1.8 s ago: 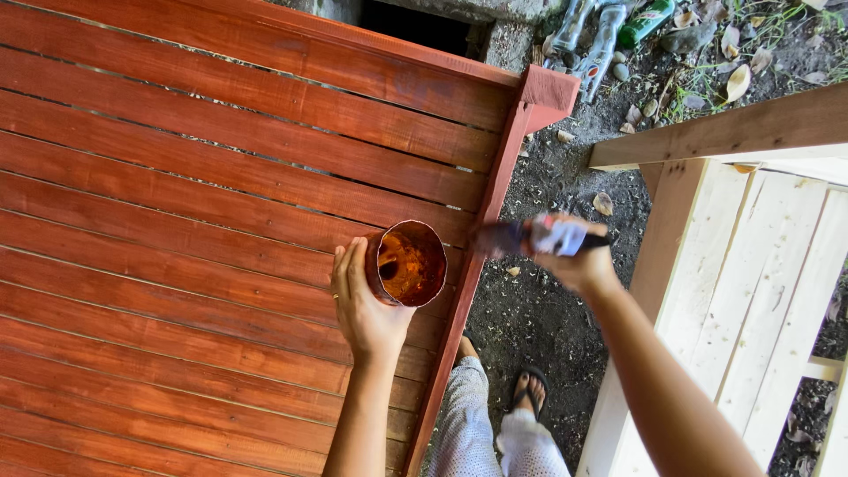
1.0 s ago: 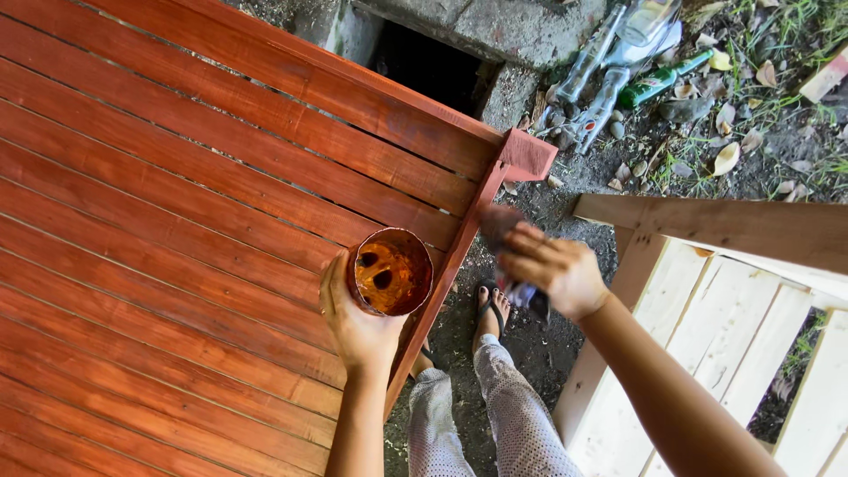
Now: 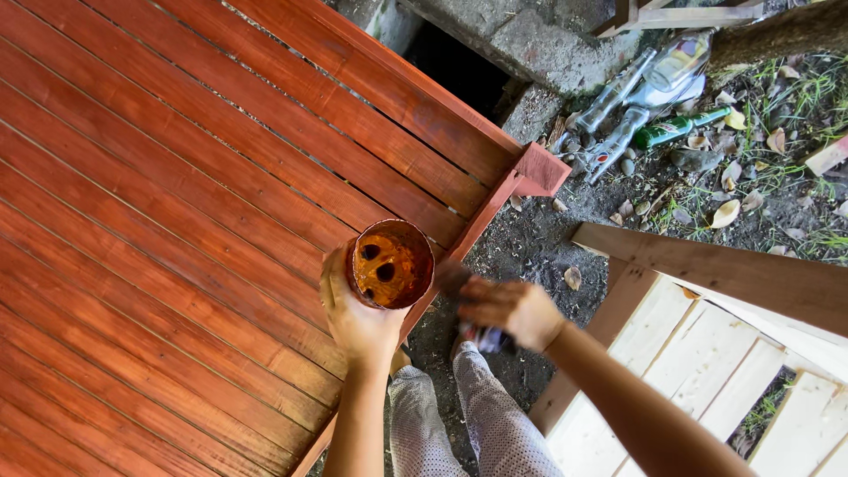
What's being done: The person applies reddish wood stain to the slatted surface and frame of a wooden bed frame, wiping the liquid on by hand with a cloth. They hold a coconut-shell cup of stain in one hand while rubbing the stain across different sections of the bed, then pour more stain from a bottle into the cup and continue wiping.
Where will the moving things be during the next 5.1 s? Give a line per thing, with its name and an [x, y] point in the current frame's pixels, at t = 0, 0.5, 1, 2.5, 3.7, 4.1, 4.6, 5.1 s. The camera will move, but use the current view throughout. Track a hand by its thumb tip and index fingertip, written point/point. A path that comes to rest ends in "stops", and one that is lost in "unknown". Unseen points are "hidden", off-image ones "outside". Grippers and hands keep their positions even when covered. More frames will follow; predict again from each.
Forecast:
round stain-coated cup: [390, 265] [398, 268] [415, 258] [444, 246] [450, 227] [453, 226] [463, 222] [469, 222]
paintbrush with cloth-wrapped handle: [474, 309] [505, 252] [524, 210] [500, 252] [588, 183] [586, 174] [580, 162] [567, 151]
left hand: [415, 282]/[343, 248] [425, 285]/[354, 252] [437, 277]/[371, 235] [457, 266]/[409, 212] [458, 253]/[413, 197] [461, 253]/[412, 198] [476, 250]/[420, 196] [478, 251]/[426, 196]
right hand: [480, 313]/[467, 307] [498, 251]/[492, 241] [516, 240]/[513, 218] [476, 266]/[488, 238] [572, 181]/[593, 166] [566, 175]/[584, 160] [573, 171]/[596, 144] [553, 165]/[573, 140]

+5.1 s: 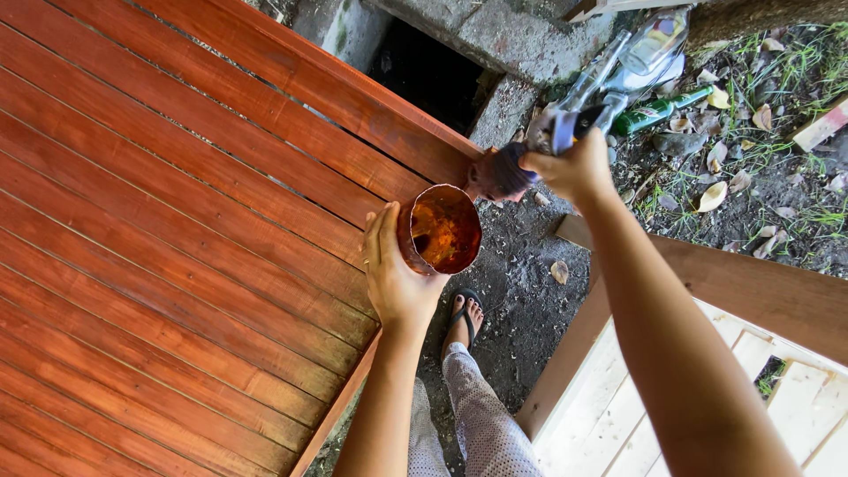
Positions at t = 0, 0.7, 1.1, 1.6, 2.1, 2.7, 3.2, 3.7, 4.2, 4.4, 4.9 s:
round stain-coated cup: [440, 231] [424, 223] [436, 222] [436, 222] [444, 216] [443, 214] [426, 219] [430, 199] [417, 186] [410, 194] [402, 202]
paintbrush with cloth-wrapped handle: [541, 147] [621, 149] [607, 175] [589, 184] [583, 172] [600, 194] [556, 229] [538, 232] [498, 229] [550, 225] [602, 181]
left hand: [453, 259]/[392, 207] [441, 249]/[377, 199] [456, 250]/[390, 196] [455, 248]/[390, 195] [463, 243]/[397, 189] [461, 240]/[398, 186] [446, 247]/[384, 190] [450, 232]/[393, 168] [437, 217]/[374, 157] [432, 222]/[366, 167] [424, 225]/[353, 177]
right hand: [527, 163]/[547, 136] [596, 162]/[619, 131] [586, 175]/[610, 152] [571, 158]/[603, 162] [567, 150]/[587, 158] [583, 184]/[615, 186] [539, 225]/[560, 225] [524, 227]/[541, 228] [492, 243]/[505, 221] [529, 230]/[548, 210] [585, 198]/[603, 163]

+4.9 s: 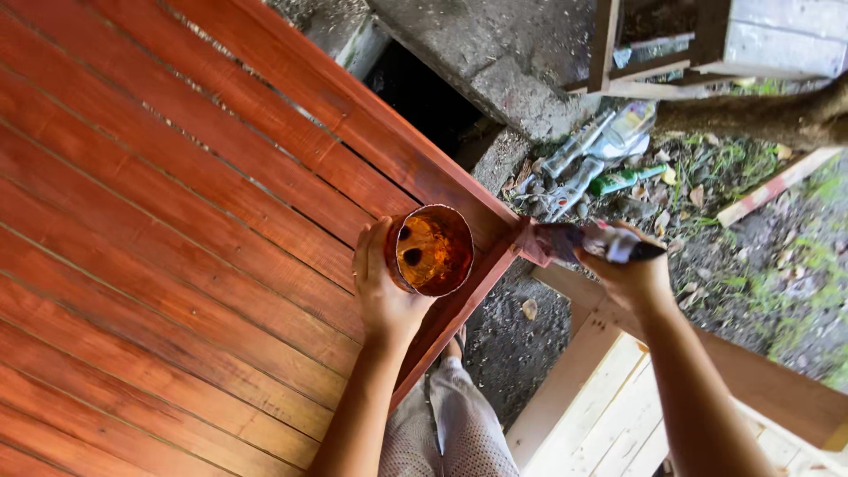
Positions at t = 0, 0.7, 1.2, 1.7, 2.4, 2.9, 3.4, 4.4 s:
round stain-coated cup: [429, 250] [428, 236] [444, 231] [442, 221] [414, 237] [368, 276] [359, 288] [357, 301]
paintbrush with cloth-wrapped handle: [592, 244] [538, 192] [524, 203] [553, 167] [511, 220] [517, 190] [493, 208] [498, 214]
left hand: [445, 273]/[385, 223] [450, 248]/[373, 227] [469, 236]/[389, 228] [467, 228]/[388, 224] [441, 241]/[358, 246] [399, 271]/[319, 293] [391, 277]/[309, 307] [390, 293]/[311, 323]
right hand: [577, 256]/[593, 228] [545, 214]/[526, 199] [538, 211]/[519, 196] [567, 184]/[541, 172] [526, 230]/[501, 224] [526, 219]/[514, 202] [506, 233]/[496, 215] [511, 235]/[495, 223]

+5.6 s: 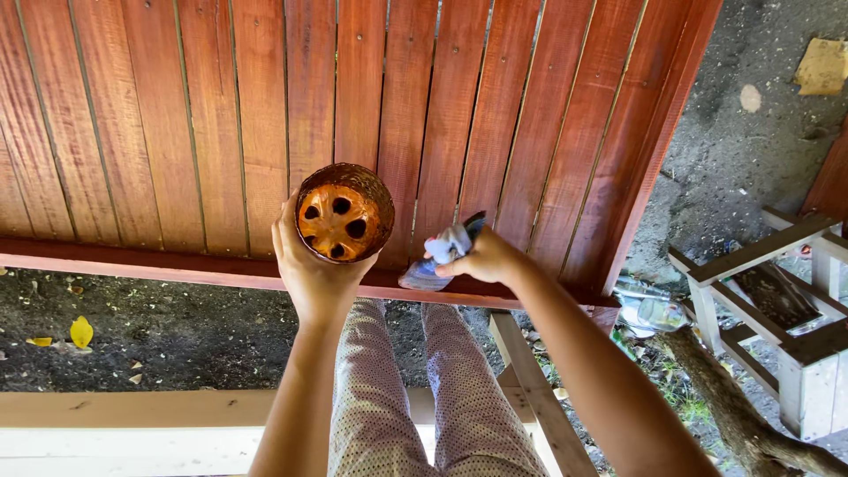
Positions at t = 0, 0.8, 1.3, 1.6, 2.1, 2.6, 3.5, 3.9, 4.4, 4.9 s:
round stain-coated cup: [343, 213] [421, 227] [430, 221] [396, 223] [371, 237] [363, 229] [371, 223] [350, 216] [324, 223] [264, 212]
paintbrush with cloth-wrapped handle: [443, 252] [514, 235] [449, 259] [540, 234] [481, 259] [435, 242] [562, 266] [432, 249] [473, 237] [502, 258]
left hand: [379, 237]/[300, 192] [439, 245]/[373, 190] [425, 231]/[412, 196] [409, 240]/[365, 188] [383, 252]/[325, 206] [386, 244]/[312, 201] [395, 237]/[319, 196] [381, 235]/[297, 197] [357, 241]/[265, 209] [307, 233]/[205, 201]
right hand: [445, 279]/[438, 257] [499, 258]/[500, 225] [452, 264]/[449, 245] [519, 260]/[518, 229] [484, 278]/[477, 255] [441, 260]/[432, 239] [556, 288]/[547, 266] [429, 269]/[445, 258] [469, 254]/[459, 233] [493, 279]/[481, 255]

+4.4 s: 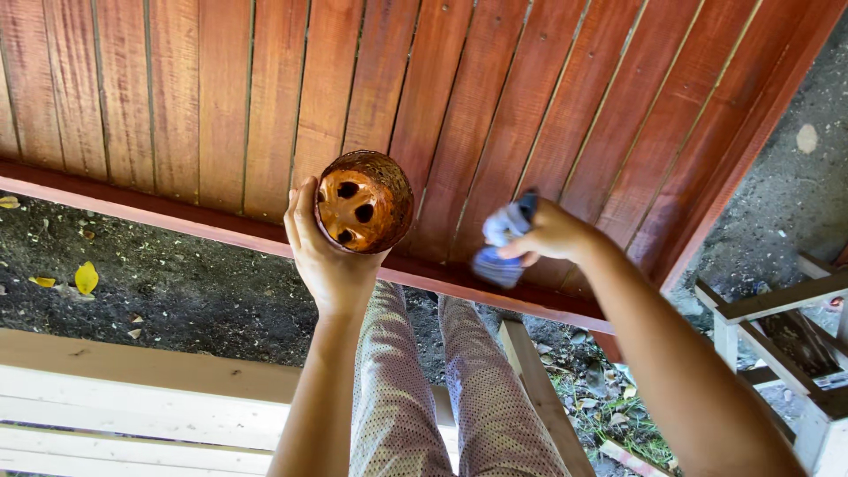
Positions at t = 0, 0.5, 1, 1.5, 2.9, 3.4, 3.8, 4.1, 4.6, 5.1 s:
round stain-coated cup: [363, 201] [304, 182] [329, 185] [346, 185] [278, 157] [254, 168] [257, 176] [299, 179] [226, 176] [175, 189]
paintbrush with cloth-wrapped handle: [505, 240] [532, 266] [457, 251] [497, 259] [421, 237] [357, 218] [557, 258] [501, 261] [411, 235] [379, 224]
left hand: [392, 226]/[307, 179] [343, 209]/[247, 160] [358, 212]/[273, 154] [371, 211]/[297, 146] [311, 193]/[223, 123] [295, 205]/[200, 139] [297, 208]/[200, 150] [333, 211]/[243, 150] [276, 203]/[177, 158] [235, 206]/[129, 181]
right hand: [499, 256]/[490, 233] [520, 285]/[510, 259] [455, 267]/[448, 249] [498, 256]/[506, 246] [410, 236]/[422, 233] [359, 220]/[368, 213] [548, 266]/[559, 257] [501, 286]/[523, 281] [394, 228]/[404, 222] [358, 220]/[369, 219]

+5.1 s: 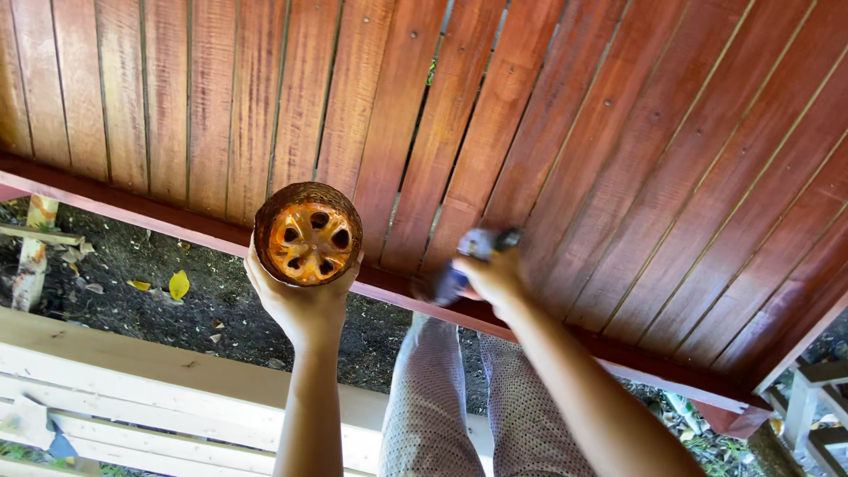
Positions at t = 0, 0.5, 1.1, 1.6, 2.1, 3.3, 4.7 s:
round stain-coated cup: [307, 235] [294, 202] [295, 198] [255, 202] [245, 199] [207, 196] [288, 174]
paintbrush with cloth-wrapped handle: [466, 262] [405, 244] [486, 279] [349, 222] [382, 234] [426, 247] [298, 157]
left hand: [355, 251]/[271, 227] [339, 226]/[250, 189] [335, 225]/[252, 181] [300, 226]/[206, 186] [292, 220]/[205, 186] [257, 216]/[165, 188] [321, 191]/[242, 150]
right hand: [448, 259]/[455, 256] [394, 250]/[401, 231] [472, 287]/[473, 271] [332, 232]/[338, 208] [372, 252]/[386, 230] [414, 267]/[408, 246] [286, 170]/[283, 137]

